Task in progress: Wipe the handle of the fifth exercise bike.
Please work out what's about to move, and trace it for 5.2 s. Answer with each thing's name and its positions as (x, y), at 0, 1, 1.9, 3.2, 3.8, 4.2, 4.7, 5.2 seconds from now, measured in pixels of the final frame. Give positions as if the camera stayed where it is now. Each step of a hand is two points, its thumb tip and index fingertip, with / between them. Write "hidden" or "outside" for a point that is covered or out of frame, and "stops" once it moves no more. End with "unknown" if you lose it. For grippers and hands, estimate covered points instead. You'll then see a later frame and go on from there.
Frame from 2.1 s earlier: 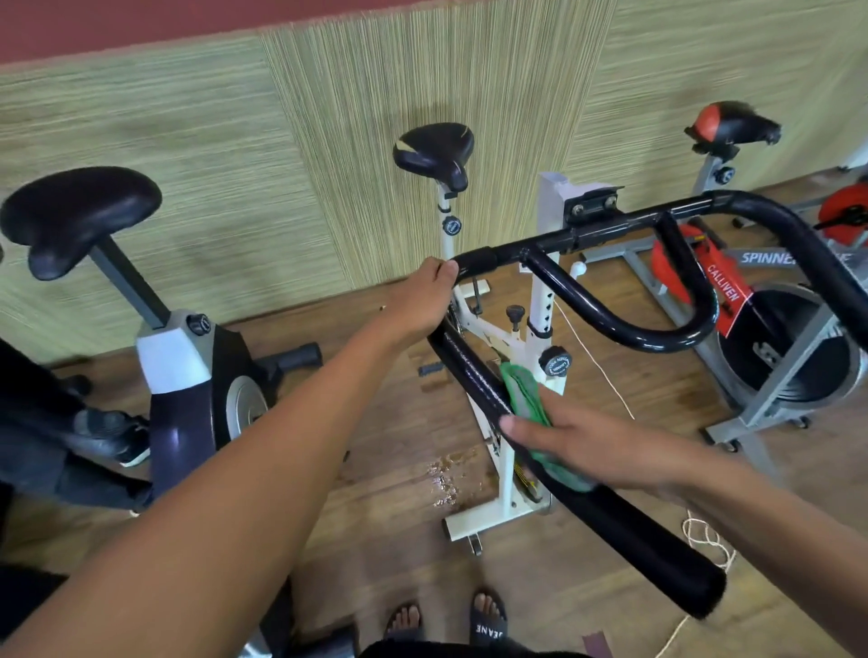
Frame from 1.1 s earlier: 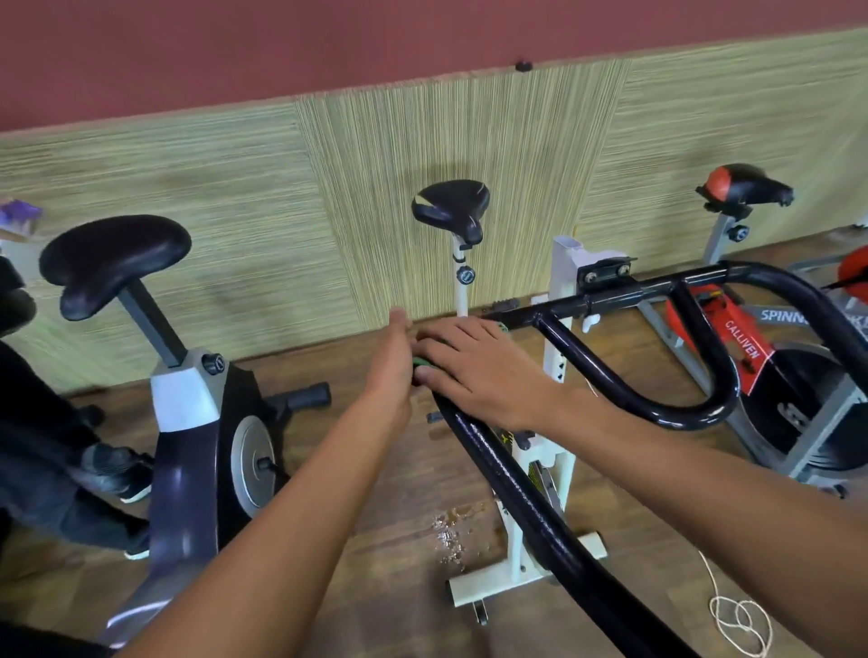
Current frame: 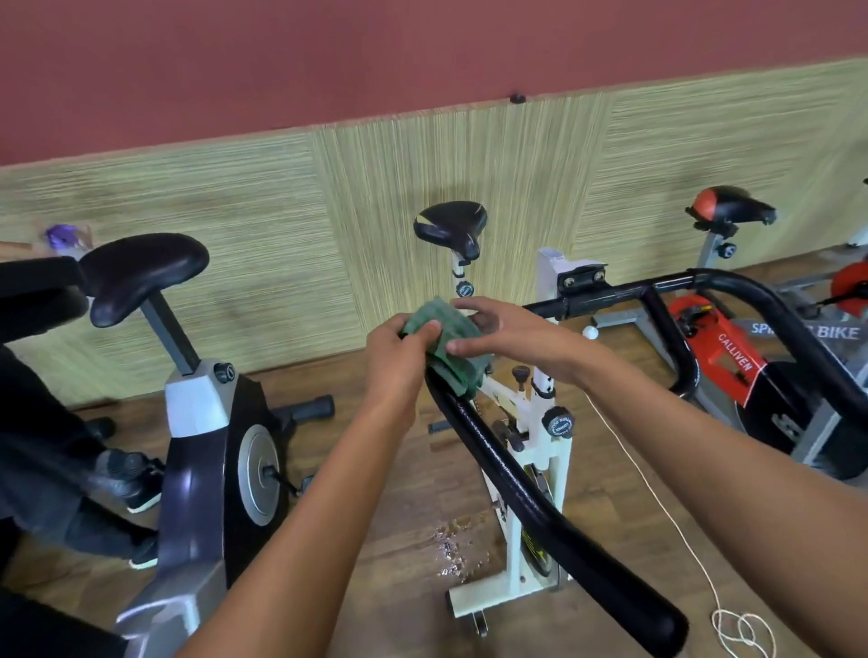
green striped towel: (449, 345) (462, 366) (494, 413) (546, 544) (468, 435) (426, 382) (487, 317) (523, 309)
left hand: (435, 324)/(441, 319) (471, 372)/(437, 348) (503, 433)/(462, 387) (550, 526)/(553, 510) (462, 410)/(432, 386) (420, 336)/(440, 339) (519, 287)/(520, 320) (554, 280)/(543, 324)
right hand: (447, 346)/(447, 317) (532, 353)/(530, 316) (563, 367)/(539, 318) (561, 370)/(542, 318) (557, 360)/(547, 319) (541, 365)/(546, 355) (546, 360)/(551, 357) (556, 363)/(555, 359)

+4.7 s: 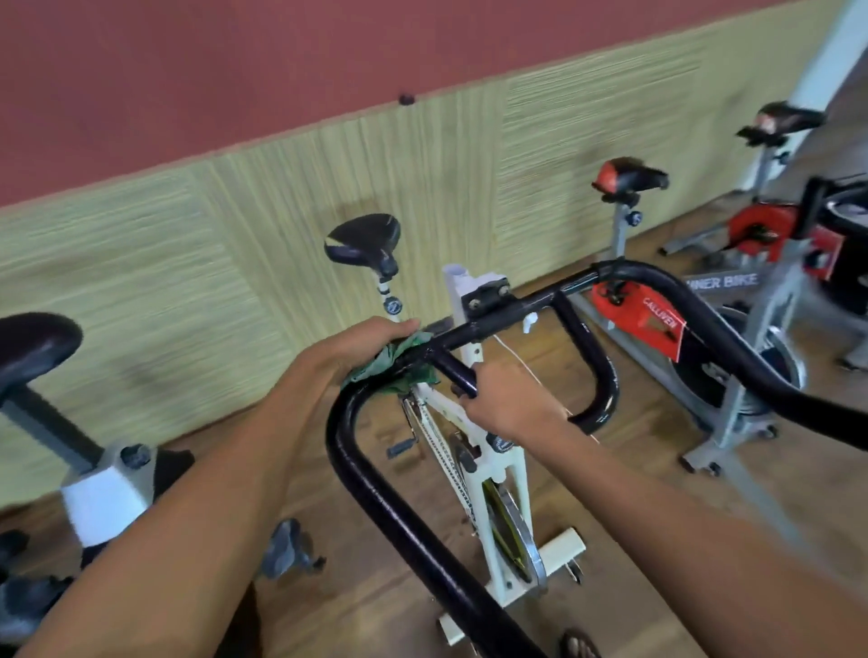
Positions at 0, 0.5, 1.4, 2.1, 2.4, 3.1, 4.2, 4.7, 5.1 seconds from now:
green striped towel: (393, 361) (431, 343) (338, 402) (466, 607) (494, 640) (447, 584) (394, 356) (451, 338) (439, 339)
left hand: (421, 322)/(430, 356) (456, 307)/(456, 354) (348, 353)/(363, 393) (420, 561)/(483, 544) (475, 606)/(506, 571) (382, 557)/(442, 542) (460, 323)/(428, 307) (476, 336)/(431, 337) (465, 339)/(426, 343)
right hand: (465, 395)/(470, 389) (474, 398)/(475, 391) (470, 396)/(468, 390) (468, 402)/(465, 394) (471, 406)/(466, 394) (476, 397)/(469, 377) (454, 412)/(469, 393) (553, 343)/(569, 309) (560, 341)/(570, 306)

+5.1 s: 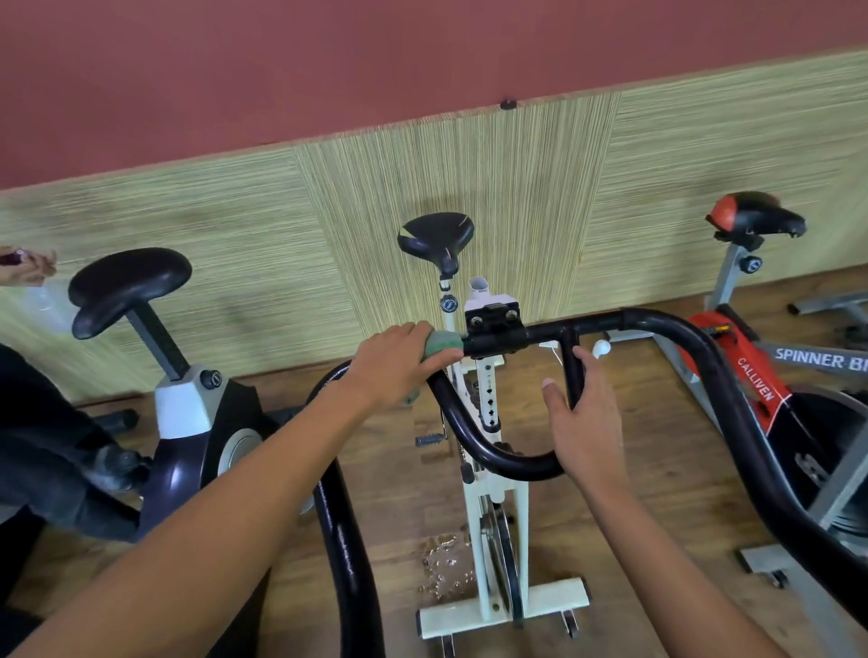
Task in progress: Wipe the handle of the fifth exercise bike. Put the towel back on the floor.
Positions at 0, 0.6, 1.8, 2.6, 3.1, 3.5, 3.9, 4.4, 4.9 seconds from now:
green striped towel: (437, 346) (409, 351) (530, 503) outside outside outside outside outside (742, 335)
left hand: (456, 352)/(428, 346) (436, 355)/(406, 350) (575, 436)/(586, 470) outside outside outside outside outside/(843, 379) (728, 337)/(721, 330)
right hand: (549, 380)/(575, 347) (555, 378)/(581, 346) (549, 518)/(525, 502) outside outside outside outside outside (757, 326)/(748, 323)

